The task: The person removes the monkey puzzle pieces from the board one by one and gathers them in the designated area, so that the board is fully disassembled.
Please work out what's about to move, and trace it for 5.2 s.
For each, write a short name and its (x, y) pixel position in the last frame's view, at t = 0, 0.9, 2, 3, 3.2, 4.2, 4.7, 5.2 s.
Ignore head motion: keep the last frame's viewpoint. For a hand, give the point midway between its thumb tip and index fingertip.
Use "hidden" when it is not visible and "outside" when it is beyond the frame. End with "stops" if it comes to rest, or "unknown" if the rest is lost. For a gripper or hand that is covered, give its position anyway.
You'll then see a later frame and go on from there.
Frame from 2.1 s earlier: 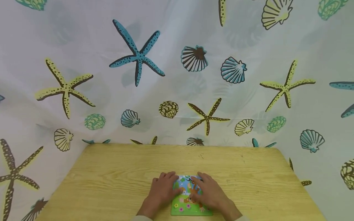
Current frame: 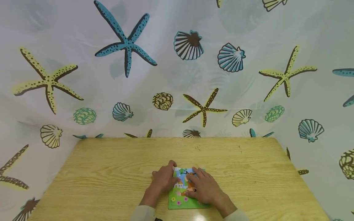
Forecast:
sky and leaves corner puzzle piece: (179, 173) (139, 171) (134, 175) stops
monkey tail puzzle piece: (188, 172) (188, 172) (188, 172) (188, 175) (188, 175) (158, 169) (150, 172) (154, 171)
left hand: (169, 166) (131, 162) (161, 165) (174, 172) (176, 168) (149, 160) (140, 164) (149, 162)
right hand: (176, 177) (175, 176) (175, 175) (183, 177) stops

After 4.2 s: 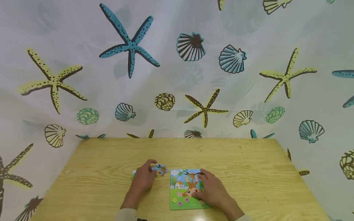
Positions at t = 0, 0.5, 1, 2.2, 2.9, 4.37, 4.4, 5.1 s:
monkey tail puzzle piece: (159, 169) (152, 172) (156, 171) (152, 173) stops
tree branch corner puzzle piece: (198, 173) (198, 173) (198, 173) (198, 173) (202, 174) (167, 170) stops
left hand: (150, 160) (142, 164) (151, 162) (188, 173) (188, 168) (159, 160) (158, 160) (171, 174)
right hand: (184, 177) (185, 176) (185, 176) (192, 177) stops

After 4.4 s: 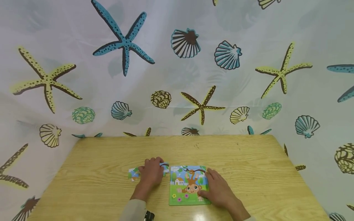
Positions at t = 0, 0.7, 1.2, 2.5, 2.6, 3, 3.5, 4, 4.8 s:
white house puzzle piece: (178, 182) (178, 182) (178, 182) (177, 179) (174, 178) (149, 181) (135, 184) (134, 186) (132, 189)
left hand: (156, 159) (169, 172) (171, 177) (166, 171) (162, 170) (142, 171) (129, 175) (128, 179) (167, 176)

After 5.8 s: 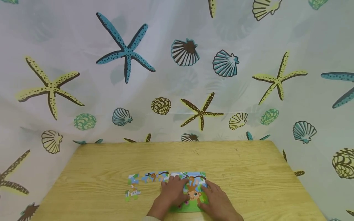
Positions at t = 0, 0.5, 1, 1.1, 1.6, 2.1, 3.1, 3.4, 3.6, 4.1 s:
monkey face puzzle piece: (189, 190) (190, 188) (180, 190) (173, 188) (152, 192) stops
left hand: (179, 180) (180, 180) (171, 173) (165, 173) (147, 177) (150, 176) (186, 182) (188, 183) (187, 183) (187, 178)

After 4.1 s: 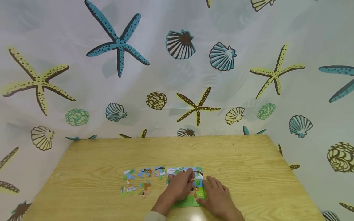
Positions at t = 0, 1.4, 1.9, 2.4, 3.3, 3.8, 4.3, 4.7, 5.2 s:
monkey ear and tree puzzle piece: (197, 183) (160, 185) hidden hidden hidden (160, 186) stops
grass and flowers corner puzzle piece: (173, 200) (173, 200) (173, 200) (173, 200) (174, 196) (147, 196) (129, 204) (126, 209) (126, 209)
left hand: (184, 174) (151, 175) (163, 183) (168, 188) (168, 184) (143, 181) (127, 188) (124, 191) (137, 186)
right hand: (188, 181) (188, 182) (188, 181) (178, 190) stops

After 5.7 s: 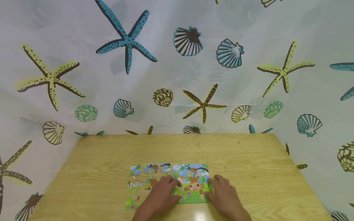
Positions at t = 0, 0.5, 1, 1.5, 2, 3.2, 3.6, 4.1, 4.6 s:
grass and monkey chin puzzle piece: (192, 196) (192, 196) (192, 194) (166, 196) (153, 202) (149, 202) stops
yellow flower corner puzzle piece: (204, 194) (204, 194) (204, 194) (204, 194) (204, 194) (204, 194) (204, 194) (206, 193) (188, 190)
left hand: (172, 183) (181, 184) (179, 181) (157, 183) (144, 190) (190, 182) (193, 182) (192, 182) (179, 176)

